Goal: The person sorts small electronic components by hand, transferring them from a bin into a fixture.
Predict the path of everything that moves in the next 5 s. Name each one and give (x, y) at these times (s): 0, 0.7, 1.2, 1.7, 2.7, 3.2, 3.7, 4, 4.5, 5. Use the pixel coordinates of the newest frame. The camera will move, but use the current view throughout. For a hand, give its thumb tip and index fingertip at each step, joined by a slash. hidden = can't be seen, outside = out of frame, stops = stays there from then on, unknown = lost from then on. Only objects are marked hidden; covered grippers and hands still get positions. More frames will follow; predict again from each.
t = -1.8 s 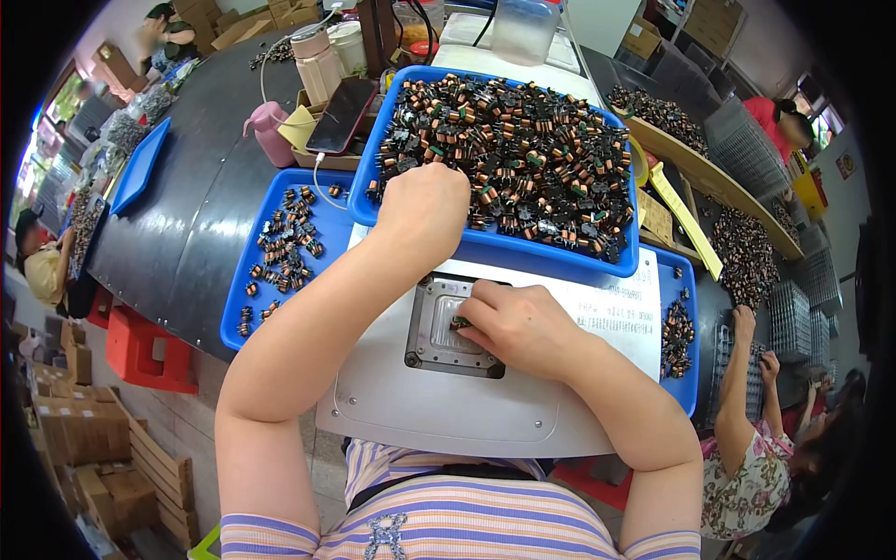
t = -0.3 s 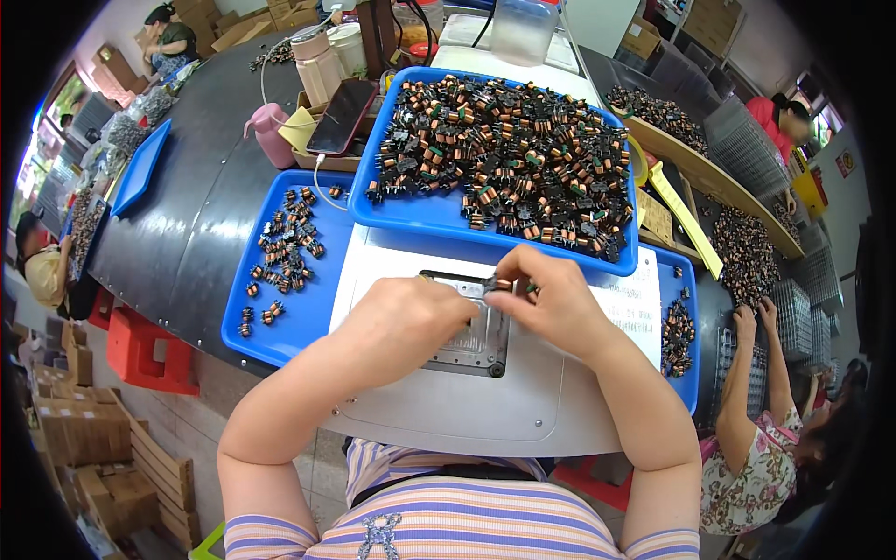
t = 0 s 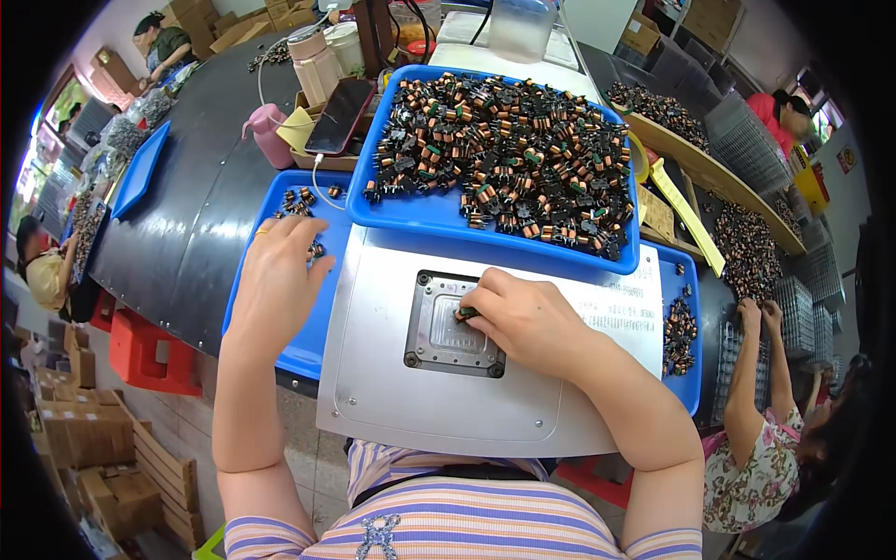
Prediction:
copper coil inductor: hidden hidden (454, 229) (467, 261) hidden hidden hidden hidden hidden hidden
handful of copper coil inductors: hidden hidden (599, 246) (596, 253) (587, 269) hidden hidden hidden (593, 243) (579, 252)
copper coil inductor: hidden hidden hidden (602, 227) (568, 221) (467, 310) (463, 321) (458, 324) hidden hidden
copper coil inductor: (371, 188) (371, 188) (371, 188) (371, 188) (371, 188) (371, 188) (412, 211) (441, 229) (464, 304) (417, 282)
left hand: (331, 254)/(330, 229) (489, 209)/(488, 192) (453, 238)/(462, 212) (459, 263)/(468, 246) (459, 333)/(463, 323) (350, 228)/(344, 198) (383, 204)/(375, 188) (435, 233)/(443, 210) (460, 307)/(470, 297) (460, 331)/(468, 321)
right hand: (476, 324)/(476, 307) (470, 333)/(476, 320) (579, 212)/(569, 210) (590, 246)/(608, 238) (582, 224)/(557, 211) (474, 318)/(476, 303) (469, 330)/(474, 314) (467, 335)/(471, 319) (595, 205)/(565, 194) (579, 211)/(562, 227)

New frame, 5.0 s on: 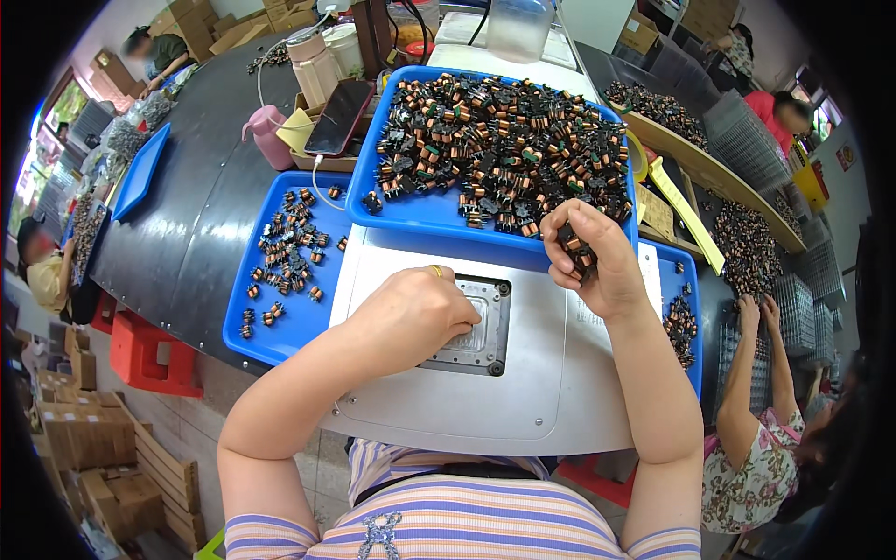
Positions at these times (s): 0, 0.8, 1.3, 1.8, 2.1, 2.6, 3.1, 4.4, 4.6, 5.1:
copper coil inductor: (414, 279) (343, 246) hidden hidden hidden hidden hidden hidden hidden hidden
copper coil inductor: hidden hidden hidden hidden hidden (519, 251) (463, 311) hidden hidden hidden
copper coil inductor: hidden hidden hidden hidden hidden hidden (453, 223) (473, 294) (465, 320) hidden
copper coil inductor: hidden hidden hidden hidden hidden hidden hidden (563, 205) (562, 209) (542, 231)
left hand: (459, 329)/(467, 319) (334, 261)/(343, 241) (415, 164)/(400, 111) (453, 199)/(456, 167) (459, 202)/(463, 174) (444, 201)/(443, 186) (450, 227)/(455, 207) (465, 295)/(471, 284) (458, 318)/(468, 306) (457, 331)/(460, 323)
right hand: (576, 208)/(559, 225) (681, 215)/(679, 226) (623, 174)/(632, 155) (587, 179)/(587, 159) (543, 205)/(540, 185) (514, 263)/(510, 247) (473, 320)/(462, 303) (555, 212)/(566, 202) (580, 205)/(559, 210) (549, 217)/(535, 221)

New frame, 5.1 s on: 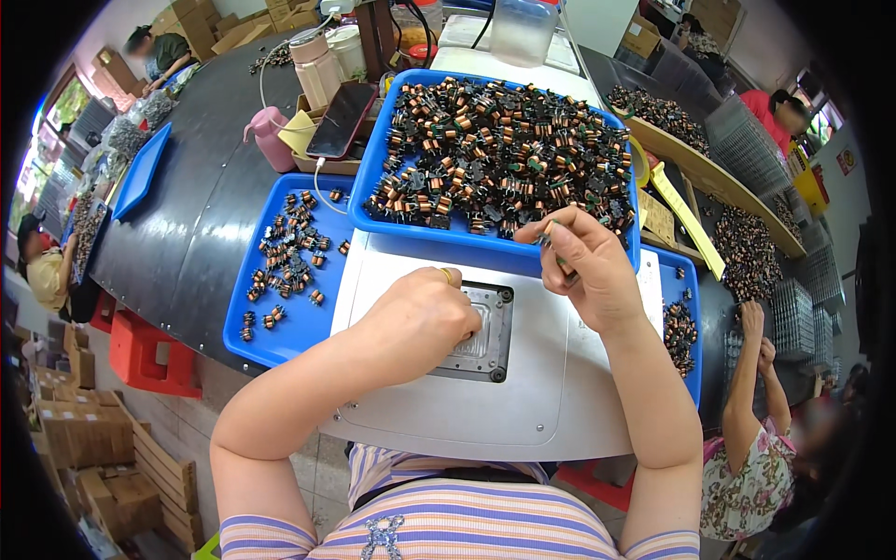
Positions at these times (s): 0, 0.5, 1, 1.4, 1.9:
copper coil inductor: (546, 238) (477, 301) (459, 329) (584, 257) hidden
copper coil inductor: hidden hidden (422, 192) (445, 229) (464, 278)
left hand: (459, 337)/(463, 329) (421, 210)/(420, 199) (418, 200)/(414, 187) (427, 231)/(434, 210) (455, 282)/(470, 260)
right hand: (553, 225)/(539, 228) (488, 310)/(485, 295) (466, 341)/(473, 324) (561, 226)/(554, 213) (593, 217)/(592, 215)

